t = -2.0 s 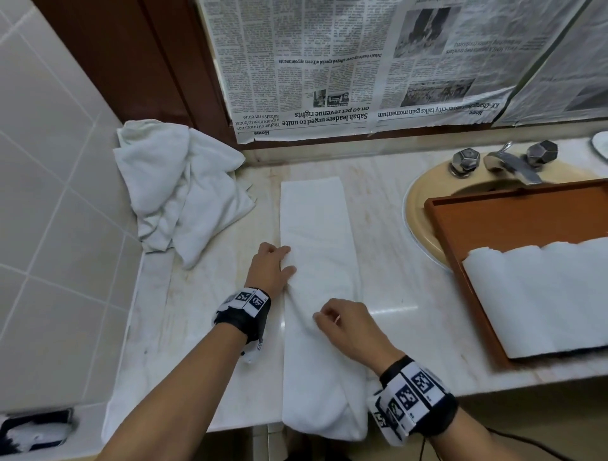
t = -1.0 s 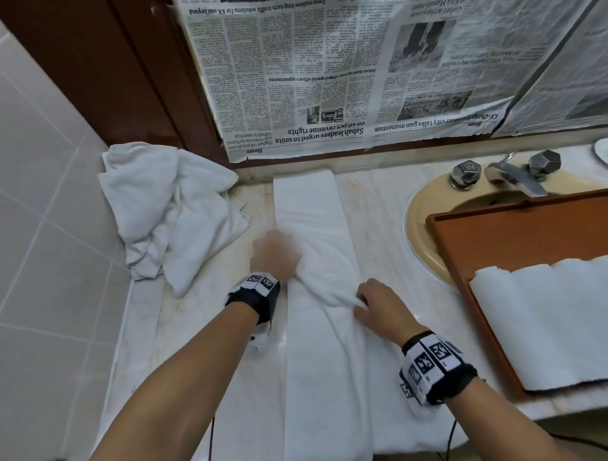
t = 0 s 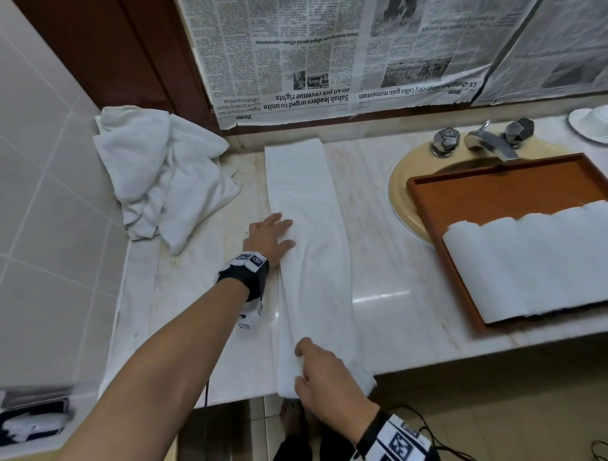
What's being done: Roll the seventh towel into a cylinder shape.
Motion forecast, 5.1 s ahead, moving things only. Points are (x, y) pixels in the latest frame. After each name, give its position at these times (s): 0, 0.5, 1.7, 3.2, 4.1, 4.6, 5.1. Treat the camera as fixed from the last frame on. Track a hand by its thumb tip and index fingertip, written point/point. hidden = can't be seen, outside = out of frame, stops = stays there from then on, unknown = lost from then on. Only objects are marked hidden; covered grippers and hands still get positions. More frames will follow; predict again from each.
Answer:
left hand: (291, 240)/(288, 220) (298, 291)/(287, 267) (313, 295)/(304, 269) (280, 329)/(274, 334) (296, 310)/(287, 314) (310, 305)/(297, 300) (292, 295)/(278, 282)
right hand: (298, 372)/(293, 352) (327, 299)/(326, 284) (354, 289)/(358, 272) (285, 387)/(284, 370) (366, 288)/(369, 289) (360, 296)/(368, 306) (365, 303)/(369, 298)

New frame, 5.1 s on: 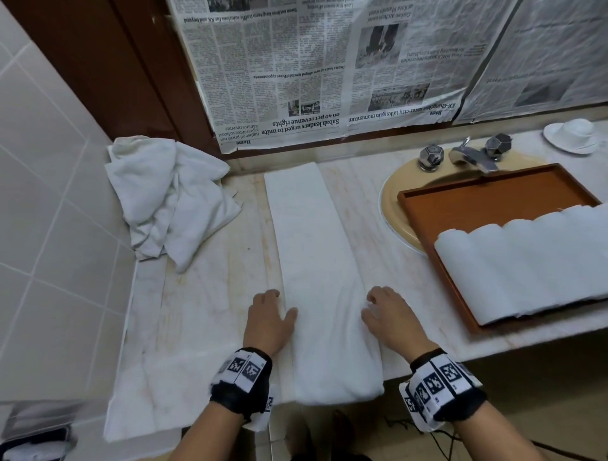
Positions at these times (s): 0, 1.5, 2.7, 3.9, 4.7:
left hand: (294, 306)/(280, 294) (286, 208)/(281, 193) (307, 261)/(302, 241) (307, 245)/(298, 228) (307, 253)/(297, 235)
right hand: (364, 310)/(368, 305) (307, 206)/(308, 192) (325, 272)/(325, 254) (344, 245)/(344, 229) (360, 263)/(360, 246)

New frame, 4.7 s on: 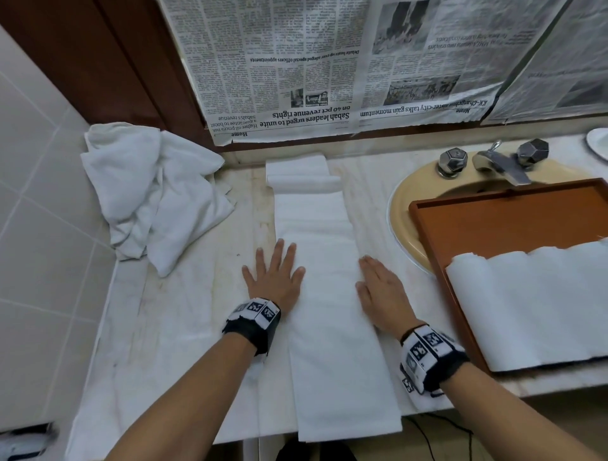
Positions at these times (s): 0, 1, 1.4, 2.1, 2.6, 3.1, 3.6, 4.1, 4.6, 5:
white towel: (328, 299) (328, 299) (328, 299) (328, 299) (322, 303) (319, 284) stops
left hand: (301, 267)/(292, 244) (325, 314)/(315, 280) (319, 304)/(317, 277) (308, 319)/(302, 289) (314, 310)/(310, 281) (303, 284)/(295, 257) (298, 308)/(291, 280) (315, 340)/(308, 309) (304, 348)/(287, 318) (325, 405)/(315, 362)
right hand: (359, 283)/(362, 261) (367, 319)/(378, 314) (329, 310)/(329, 286) (337, 323)/(339, 291) (326, 315)/(329, 292) (339, 277)/(345, 253) (354, 303)/(357, 273) (340, 338)/(342, 308) (346, 364)/(344, 331) (368, 415)/(365, 389)

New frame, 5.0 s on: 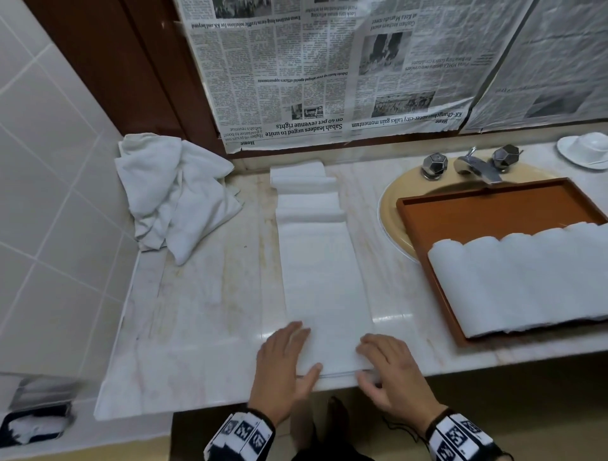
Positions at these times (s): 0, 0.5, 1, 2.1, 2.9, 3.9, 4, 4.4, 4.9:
left hand: (320, 367)/(312, 333) (319, 404)/(319, 380) (308, 351)/(309, 342) (304, 338)/(304, 332) (303, 314)/(302, 308) (305, 311)/(302, 307) (303, 311)/(301, 307) (324, 333)/(315, 317) (313, 317)/(311, 306)
right hand: (360, 378)/(357, 357) (362, 394)/(354, 377) (362, 353)/(354, 341) (363, 345)/(359, 336) (359, 316)/(354, 311) (348, 323)/(351, 312) (353, 334)/(352, 317) (349, 318)/(343, 306) (349, 316)/(350, 311)

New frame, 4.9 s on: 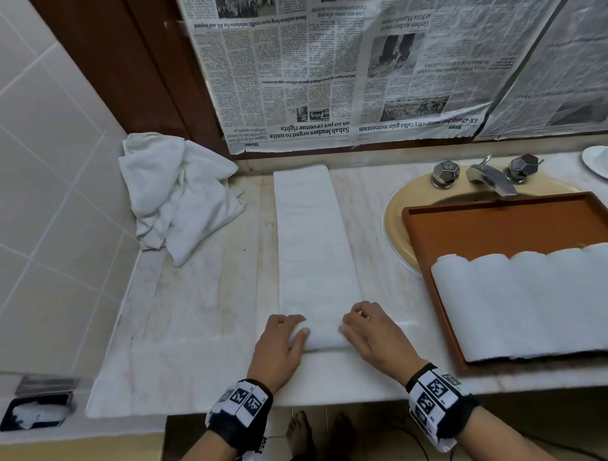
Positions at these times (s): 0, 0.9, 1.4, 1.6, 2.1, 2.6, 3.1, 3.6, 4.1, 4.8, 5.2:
white towel: (316, 274) (314, 277) (317, 278) (316, 282) (317, 286) (317, 283) (318, 290) (319, 294) (319, 296) (321, 306) (319, 310)
left hand: (305, 328)/(305, 316) (306, 335)/(301, 317) (306, 333)/(300, 310) (300, 323)/(300, 310) (316, 343)/(306, 320) (305, 313)/(300, 305) (311, 329)/(309, 312) (317, 341)/(307, 312) (314, 326)/(308, 304) (319, 341)/(310, 311) (318, 329)/(308, 320)
right hand: (343, 330)/(345, 324) (340, 345)/(340, 321) (339, 313)/(341, 307) (341, 331)/(340, 324) (330, 332)/(333, 321) (335, 342)/(333, 315) (340, 312)/(337, 304) (332, 333)/(330, 319) (330, 336)/(327, 311) (329, 341)/(330, 314) (332, 352)/(337, 316)

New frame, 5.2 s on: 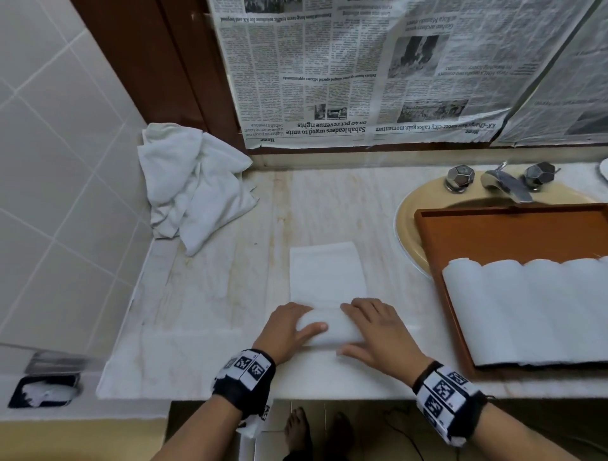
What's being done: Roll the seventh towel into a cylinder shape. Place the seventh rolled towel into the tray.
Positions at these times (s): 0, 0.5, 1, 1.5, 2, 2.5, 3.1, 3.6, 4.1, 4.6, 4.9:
white towel: (329, 306) (326, 306) (331, 314) (330, 322) (327, 317) (324, 318) (339, 350) (357, 340) (470, 269) (490, 234) (485, 240)
left hand: (327, 324)/(317, 316) (322, 322)/(313, 304) (325, 328)/(317, 306) (327, 343)/(318, 309) (324, 327)/(316, 300) (321, 303)/(307, 297) (333, 327)/(329, 320) (347, 321)/(344, 308) (453, 250)/(439, 236) (467, 233)/(462, 222) (465, 240)/(457, 230)
right hand: (341, 348)/(346, 313) (338, 330)/(342, 294) (341, 330)/(349, 307) (339, 344)/(343, 317) (334, 326)/(340, 309) (329, 331)/(340, 301) (336, 365)/(357, 345) (354, 363)/(375, 334) (480, 299)/(492, 264) (507, 245)/(494, 221) (504, 248)/(483, 229)

